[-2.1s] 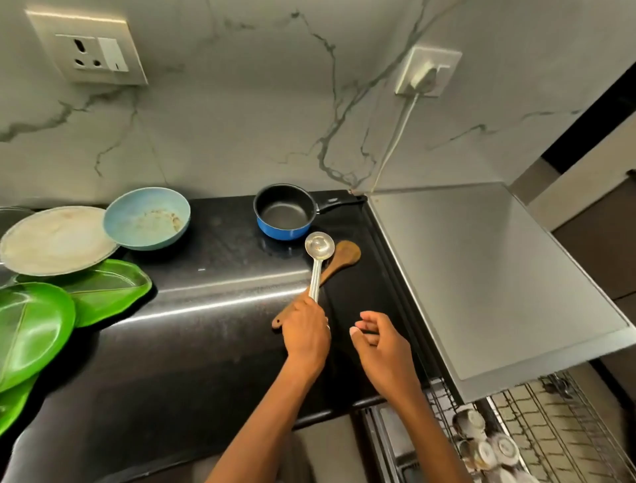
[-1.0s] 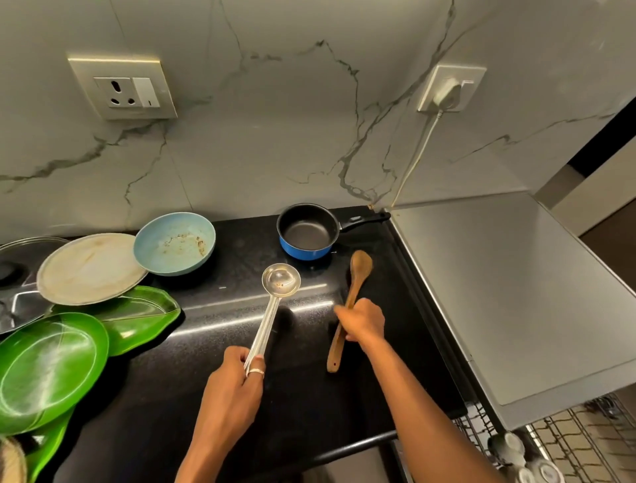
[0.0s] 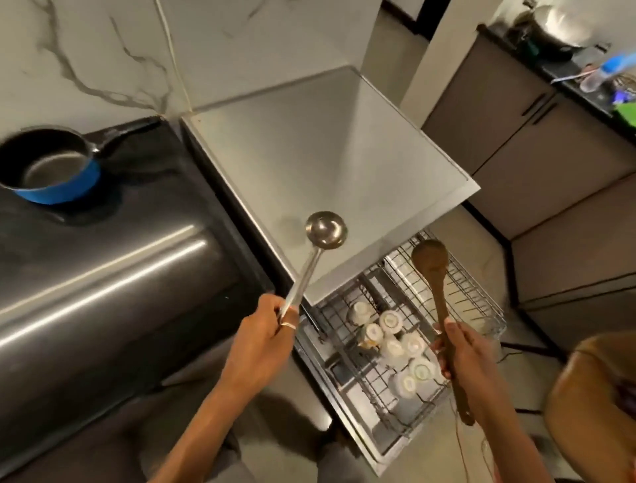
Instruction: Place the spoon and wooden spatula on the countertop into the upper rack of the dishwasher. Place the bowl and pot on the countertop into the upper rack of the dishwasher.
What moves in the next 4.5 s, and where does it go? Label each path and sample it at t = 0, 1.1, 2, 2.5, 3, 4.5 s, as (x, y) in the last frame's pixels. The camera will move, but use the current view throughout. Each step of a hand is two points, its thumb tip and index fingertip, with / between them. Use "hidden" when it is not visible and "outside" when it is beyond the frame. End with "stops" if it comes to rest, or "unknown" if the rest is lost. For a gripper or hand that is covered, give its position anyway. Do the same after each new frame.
steel ladle spoon: (309, 267) (389, 278) (410, 256) (388, 259) (395, 268) hidden
wooden spatula: (444, 319) (419, 256) (423, 266) (423, 266) (423, 266) hidden
left hand: (293, 307)/(291, 316) (397, 302)/(392, 308) (405, 302)/(404, 304) (391, 303)/(389, 311) (388, 298)/(387, 304) outside
right hand: (449, 322)/(431, 332) (425, 271)/(417, 250) (413, 279)/(409, 265) (403, 280)/(394, 260) (402, 286)/(399, 275) (69, 256)/(61, 254)

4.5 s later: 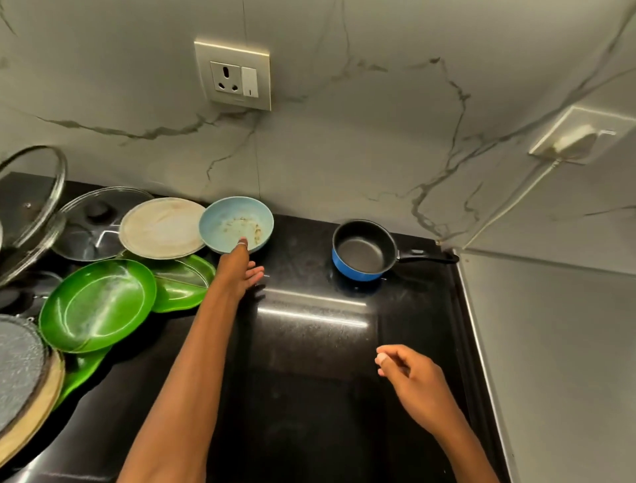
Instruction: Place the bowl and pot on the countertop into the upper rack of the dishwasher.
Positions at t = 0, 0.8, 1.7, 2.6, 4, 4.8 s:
light blue bowl: (237, 225) (292, 267) (293, 260) outside outside outside
blue saucepan with black handle: (364, 251) (366, 248) (398, 236) outside outside outside
left hand: (246, 238)/(244, 249) (283, 305)/(280, 293) (281, 300)/(277, 282) outside/(528, 480) outside outside
right hand: (379, 359)/(374, 352) (416, 242)/(430, 236) (408, 293)/(407, 312) outside outside outside

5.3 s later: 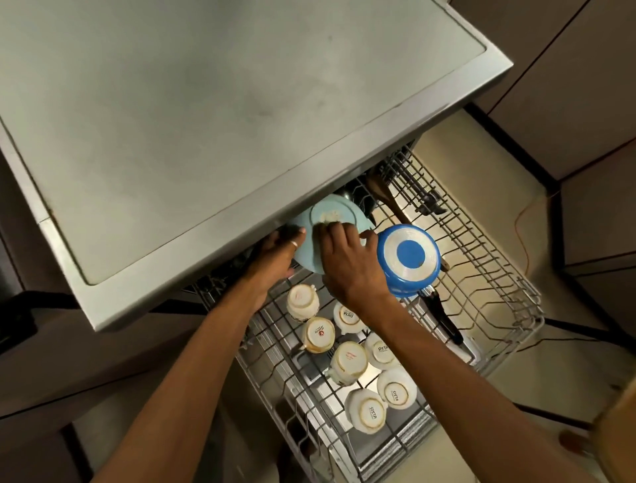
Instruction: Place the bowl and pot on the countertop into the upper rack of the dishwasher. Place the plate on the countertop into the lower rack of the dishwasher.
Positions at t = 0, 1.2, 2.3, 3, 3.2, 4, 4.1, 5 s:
light blue bowl: (331, 229) (327, 248) stops
blue saucepan with black handle: (407, 259) (406, 257) (292, 160) stops
upper dishwasher wire rack: (368, 309) (368, 309) (355, 299) (324, 245) (312, 230) (298, 233) (265, 270) (265, 270)
left hand: (302, 229)/(295, 226) (311, 268)/(285, 257) (392, 443)/(415, 409) (303, 312)/(320, 296) (273, 278)/(282, 267) (269, 258)/(265, 241) (292, 275)/(292, 260) (286, 299)/(293, 289)
right hand: (331, 273)/(328, 226) (374, 281)/(390, 263) (444, 401)/(459, 378) (351, 277)/(378, 254) unknown

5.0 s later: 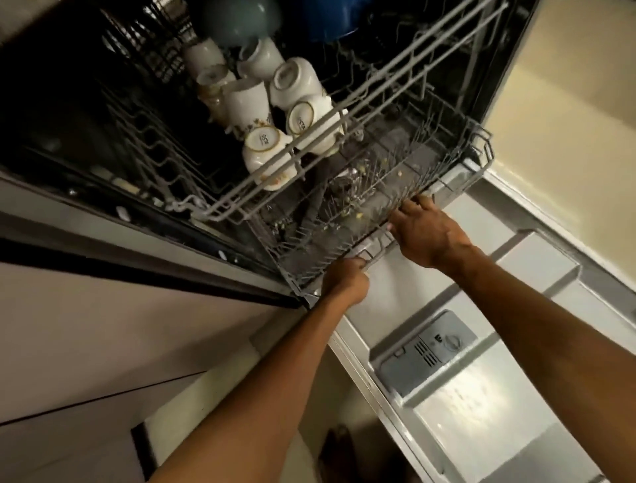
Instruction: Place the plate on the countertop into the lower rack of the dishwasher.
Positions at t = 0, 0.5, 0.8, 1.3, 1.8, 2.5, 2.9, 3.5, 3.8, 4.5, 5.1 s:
lower dishwasher wire rack: (363, 189) (408, 240) (451, 279) (471, 308) (428, 304) stops
left hand: (354, 275)/(365, 262) (440, 396)/(452, 382) (492, 461)/(505, 450) outside outside unknown
right hand: (387, 228)/(391, 224) (510, 346)/(519, 351) (579, 412)/(586, 416) (618, 453)/(617, 437) outside unknown

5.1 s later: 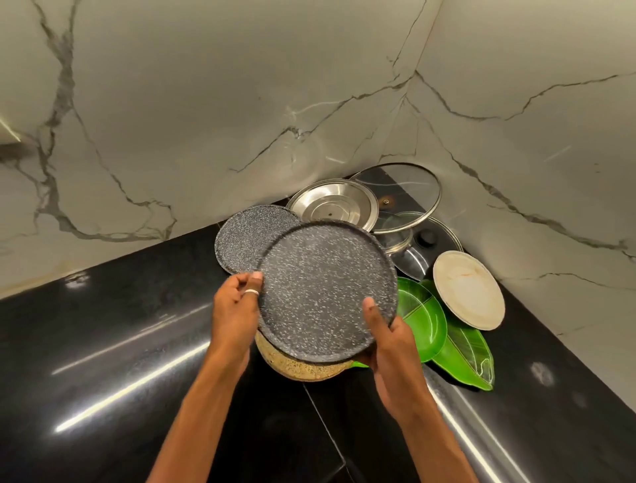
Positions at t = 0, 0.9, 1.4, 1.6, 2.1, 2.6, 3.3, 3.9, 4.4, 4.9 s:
grey speckled plate with raised rim: (326, 291) (415, 325) (483, 408) outside hidden hidden hidden hidden outside outside
grey speckled plate: (253, 237) (256, 235) (381, 275) (446, 374) outside hidden hidden outside outside outside
left hand: (257, 271)/(265, 275) (245, 255)/(242, 249) (350, 338)/(357, 325) (395, 415)/(421, 402) outside unknown
right hand: (366, 302)/(359, 296) (458, 350)/(456, 335) (541, 463)/(529, 441) outside unknown

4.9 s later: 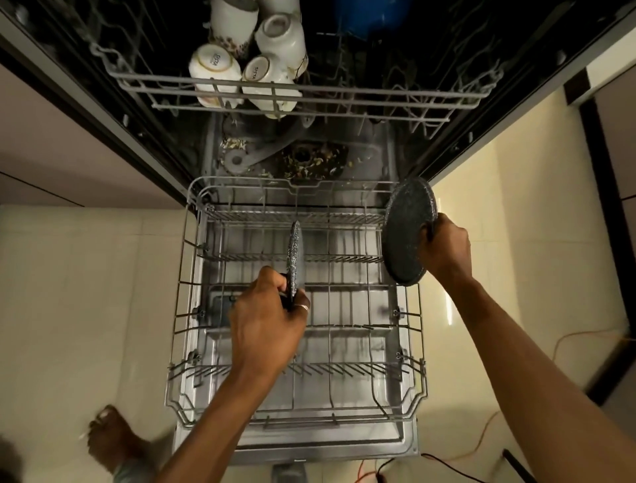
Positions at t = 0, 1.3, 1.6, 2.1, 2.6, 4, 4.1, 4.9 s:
grey speckled plate with raised rim: (409, 231) (414, 218) (414, 218) (414, 218) (414, 218) hidden hidden hidden
grey speckled plate: (295, 261) (375, 247) (404, 229) (388, 227) (381, 235) hidden hidden hidden
left hand: (302, 290)/(289, 289) (343, 231)/(332, 227) (310, 258)/(299, 249) (304, 271)/(295, 259) (304, 283)/(295, 268) unknown
right hand: (424, 227)/(425, 227) (378, 285)/(391, 273) (428, 247)/(433, 245) (405, 236)/(407, 230) (392, 234)/(409, 238) unknown

